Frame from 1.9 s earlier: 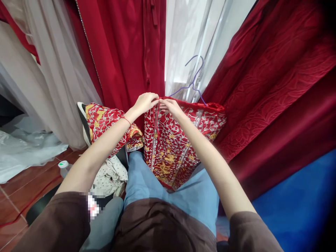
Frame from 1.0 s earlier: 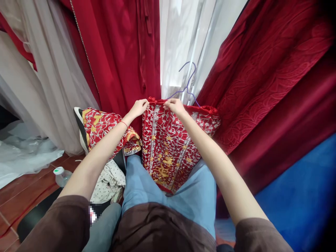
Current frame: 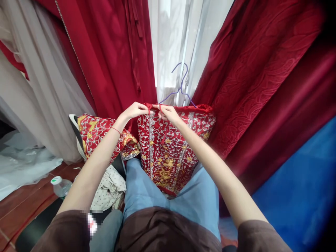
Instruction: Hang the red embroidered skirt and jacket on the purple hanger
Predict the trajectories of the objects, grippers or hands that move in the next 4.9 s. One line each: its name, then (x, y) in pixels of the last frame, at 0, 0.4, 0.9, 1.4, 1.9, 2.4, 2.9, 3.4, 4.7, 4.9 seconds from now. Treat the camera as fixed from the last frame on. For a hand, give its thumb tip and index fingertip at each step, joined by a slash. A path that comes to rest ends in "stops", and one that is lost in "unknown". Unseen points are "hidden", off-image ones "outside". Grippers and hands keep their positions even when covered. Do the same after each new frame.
left hand: (153, 113)/(150, 115) (152, 119)/(150, 120) (154, 113)/(150, 115) (143, 106)/(142, 107) (140, 110)/(141, 110) (145, 108)/(143, 110) (140, 107)/(141, 110) (140, 109)/(139, 111) (147, 115)/(145, 116) (148, 114)/(145, 116)
right hand: (156, 105)/(152, 109) (150, 114)/(147, 114) (152, 112)/(150, 112) (163, 109)/(161, 108) (167, 109)/(165, 107) (159, 115)/(160, 114) (161, 114)/(160, 115) (166, 109)/(166, 107) (158, 118)/(160, 118) (154, 118)/(154, 119)

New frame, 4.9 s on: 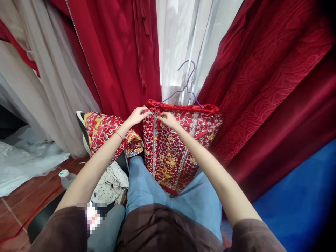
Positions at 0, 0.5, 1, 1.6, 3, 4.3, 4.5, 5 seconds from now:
red embroidered skirt: (175, 147) (178, 148) (179, 147) (177, 146) (176, 146) (182, 141) (180, 143) (199, 143)
left hand: (152, 112)/(149, 115) (151, 104)/(146, 113) (146, 102)/(145, 107) (151, 109)/(151, 103) (159, 110)/(154, 110) (145, 101)/(147, 100) (151, 107)/(149, 98) (126, 148)/(111, 121)
right hand: (158, 117)/(158, 117) (159, 113)/(159, 115) (165, 109)/(167, 112) (195, 112)/(195, 106) (210, 114)/(209, 108) (218, 103)/(219, 110) (210, 111)/(213, 109) (134, 142)/(137, 128)

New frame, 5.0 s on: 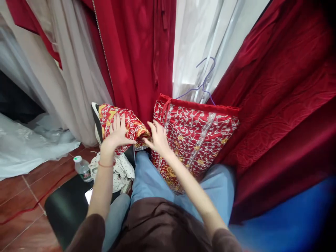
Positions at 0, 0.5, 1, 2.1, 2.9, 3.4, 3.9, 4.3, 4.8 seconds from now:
red embroidered skirt: (192, 142) (192, 142) (192, 142) (192, 142) (192, 142) (198, 148) (193, 150) (188, 148) (192, 147)
red and gold embroidered jacket: (123, 127) (133, 137) (185, 171) (208, 176) (155, 124) (148, 129) (142, 123) (149, 134) (147, 138)
left hand: (136, 142)/(123, 115) (148, 146)/(143, 121) (182, 132)/(182, 138) unknown
right hand: (145, 137)/(148, 123) (168, 142)/(165, 137) (190, 150)/(197, 135) (192, 163)/(189, 160) (171, 109)/(171, 99) (166, 103)/(171, 108) (171, 110)/(177, 114) (216, 97)/(210, 97) (215, 108)/(211, 111)

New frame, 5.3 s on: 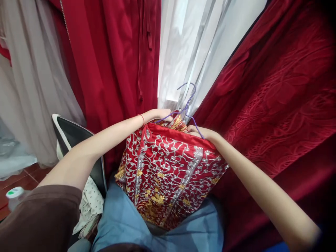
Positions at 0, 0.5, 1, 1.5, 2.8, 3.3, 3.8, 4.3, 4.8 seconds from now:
red embroidered skirt: (168, 179) (166, 173) (165, 174) (169, 187) (172, 190) stops
red and gold embroidered jacket: (176, 124) (162, 120) (128, 128) (124, 132) (150, 144) (197, 134) (152, 131) (151, 131) (198, 149)
left hand: (170, 123)/(168, 125) (146, 108)/(144, 103) (129, 108)/(123, 109) unknown

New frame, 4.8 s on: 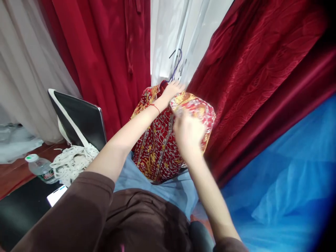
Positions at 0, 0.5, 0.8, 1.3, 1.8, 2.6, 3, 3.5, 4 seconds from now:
red and gold embroidered jacket: (186, 112) (186, 118) (164, 110) (160, 119) (175, 128) (164, 123) (158, 123) stops
left hand: (181, 92)/(184, 90) (180, 93)/(178, 93) (183, 90)/(181, 91) (174, 104)/(177, 85) (118, 82)/(120, 80) (130, 139)/(128, 137) (159, 158)/(154, 161) (156, 155)/(154, 155) (148, 157)/(147, 157)
right hand: (181, 117)/(178, 115) (183, 126)/(180, 126) (186, 118)/(180, 116) (175, 118)/(180, 117) (192, 94)/(184, 97) (166, 146)/(167, 147) (162, 147)/(161, 149) (158, 155)/(160, 156) (159, 157)/(160, 160)

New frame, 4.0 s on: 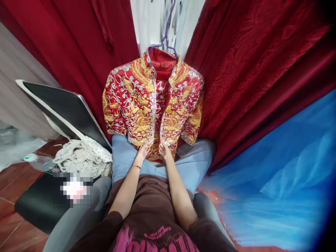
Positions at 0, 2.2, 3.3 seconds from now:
right hand: (160, 140)/(161, 143) (154, 146)/(155, 145) (154, 145)/(155, 146)

